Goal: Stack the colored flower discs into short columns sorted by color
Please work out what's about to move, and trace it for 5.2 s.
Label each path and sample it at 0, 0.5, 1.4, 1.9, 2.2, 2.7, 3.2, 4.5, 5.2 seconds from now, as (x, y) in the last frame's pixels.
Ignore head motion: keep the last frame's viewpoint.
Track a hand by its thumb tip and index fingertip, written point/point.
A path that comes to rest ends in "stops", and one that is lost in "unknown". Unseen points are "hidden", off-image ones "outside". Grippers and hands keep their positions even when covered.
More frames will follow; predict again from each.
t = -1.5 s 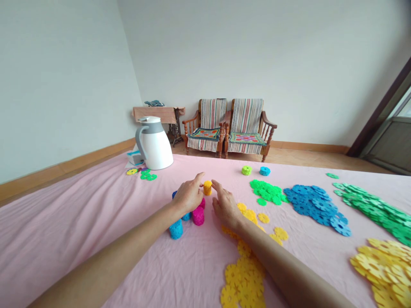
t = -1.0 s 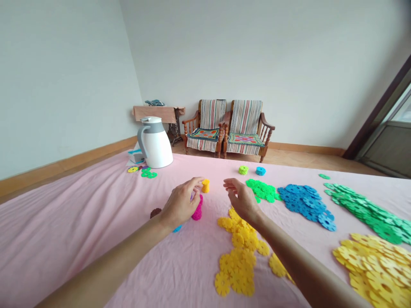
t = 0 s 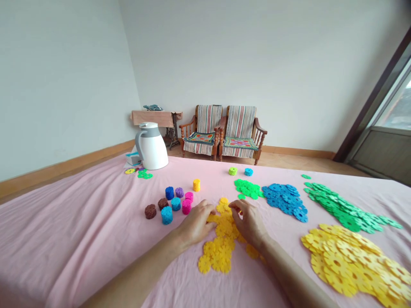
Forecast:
yellow flower disc: hidden hidden hidden (215, 219) (214, 220) (208, 226) hidden hidden hidden
left hand: (213, 223)/(217, 217) (208, 238)/(213, 227) (198, 241)/(197, 237) (204, 238)/(206, 230) (204, 237)/(207, 231) (203, 236)/(204, 233) stops
right hand: (235, 211)/(229, 211) (235, 231)/(227, 226) (212, 235)/(203, 222) (228, 236)/(217, 229) (228, 233)/(223, 229) (215, 224)/(211, 224) (217, 225)/(213, 219) (219, 225)/(214, 221) (217, 221)/(213, 224)

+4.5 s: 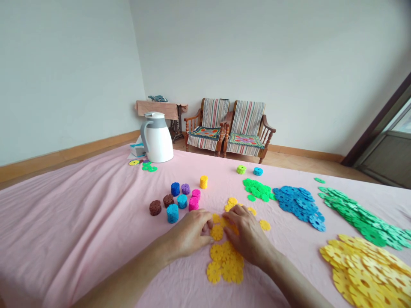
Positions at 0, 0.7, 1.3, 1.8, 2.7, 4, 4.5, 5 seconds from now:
left hand: (212, 240)/(213, 233) (211, 238)/(212, 234) (209, 239)/(210, 233) (210, 239)/(211, 234) (211, 239)/(210, 234) (216, 241)/(214, 234) (217, 239)/(215, 229) (201, 204)/(204, 202)
right hand: (229, 227)/(223, 222) (227, 224)/(223, 226) (224, 225)/(212, 218) (229, 229)/(226, 222) (236, 230)/(227, 231) (231, 236)/(223, 242) (233, 235)/(225, 240) (224, 237)/(216, 224)

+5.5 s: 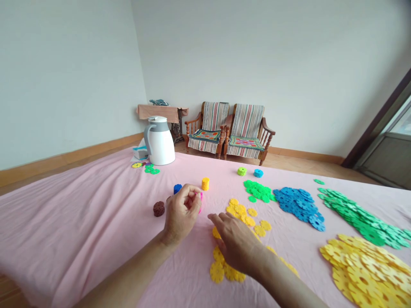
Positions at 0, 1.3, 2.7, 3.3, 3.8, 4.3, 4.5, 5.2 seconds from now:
short stack of yellow flower discs: (215, 233) (212, 199) stops
yellow flower disc: hidden hidden hidden (233, 203) (233, 202) (213, 195) (213, 196) hidden
left hand: (199, 196)/(200, 196) (199, 199)/(201, 198) (205, 229)/(215, 229) (207, 231)/(216, 233) stops
right hand: (222, 239)/(210, 223) (215, 201)/(209, 188) (231, 201)/(220, 194) (242, 212)/(238, 207) (236, 207)/(235, 202) (214, 199)/(212, 194) (214, 199)/(212, 195) (229, 205)/(226, 203)

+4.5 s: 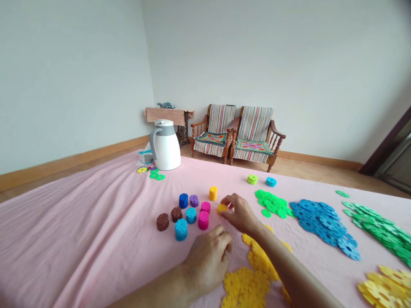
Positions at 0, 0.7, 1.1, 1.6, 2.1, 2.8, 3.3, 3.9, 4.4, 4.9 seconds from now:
yellow flower disc: hidden (243, 227) (241, 224) (237, 217) (222, 206) hidden hidden hidden hidden hidden
yellow flower disc: hidden hidden hidden (235, 226) (234, 225) (234, 224) (231, 224) (223, 226) (199, 236) (193, 229)
left hand: (219, 255)/(229, 256) (220, 254)/(229, 256) (220, 253)/(230, 255) (220, 253)/(229, 255) (219, 253)/(230, 255) (216, 252)/(226, 254) (225, 246)/(231, 225) (225, 231)/(229, 223) (204, 214)/(204, 216) (199, 250)/(198, 233)
right hand: (224, 212)/(222, 206) (241, 221)/(238, 218) (247, 229)/(243, 222) (241, 220)/(239, 215) (225, 210)/(226, 207) (236, 223)/(234, 218) (235, 225)/(233, 222) (268, 223)/(268, 225) (276, 221)/(274, 224) (271, 226)/(270, 229)

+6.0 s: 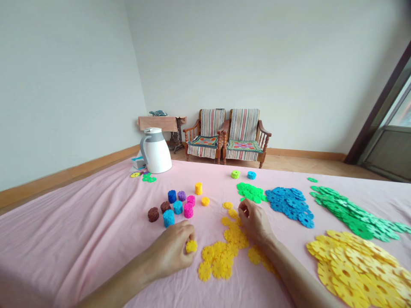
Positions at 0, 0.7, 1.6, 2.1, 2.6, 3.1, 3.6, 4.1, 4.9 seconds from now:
yellow flower disc: (191, 246) (206, 197) hidden hidden hidden hidden hidden hidden hidden
yellow flower disc: (226, 205) (226, 205) (226, 205) (226, 205) (226, 201) (204, 195) (205, 198) (205, 198) hidden
left hand: (187, 250)/(192, 247) (204, 202)/(206, 198) (205, 203)/(211, 203) (221, 205)/(226, 200) (224, 203)/(228, 200) (203, 200)/(205, 196) (204, 202)/(206, 198) (204, 204)/(205, 200) (214, 205)/(216, 196)

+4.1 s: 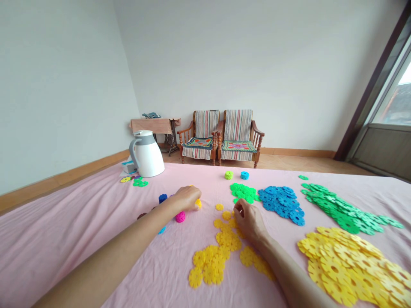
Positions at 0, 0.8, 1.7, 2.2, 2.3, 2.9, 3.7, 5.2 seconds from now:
yellow flower disc: (219, 207) (219, 207) (210, 199) (198, 200) (198, 201) hidden hidden hidden
yellow flower disc: (217, 223) (217, 223) (217, 223) (217, 223) (217, 223) (217, 223) (214, 222) (197, 201)
left hand: (196, 207)/(197, 204) (207, 208)/(209, 199) (209, 205)/(213, 198) (197, 205)/(199, 201) (197, 205)/(199, 201) (198, 202)/(201, 202) (212, 226)/(215, 218) (197, 205)/(198, 202)

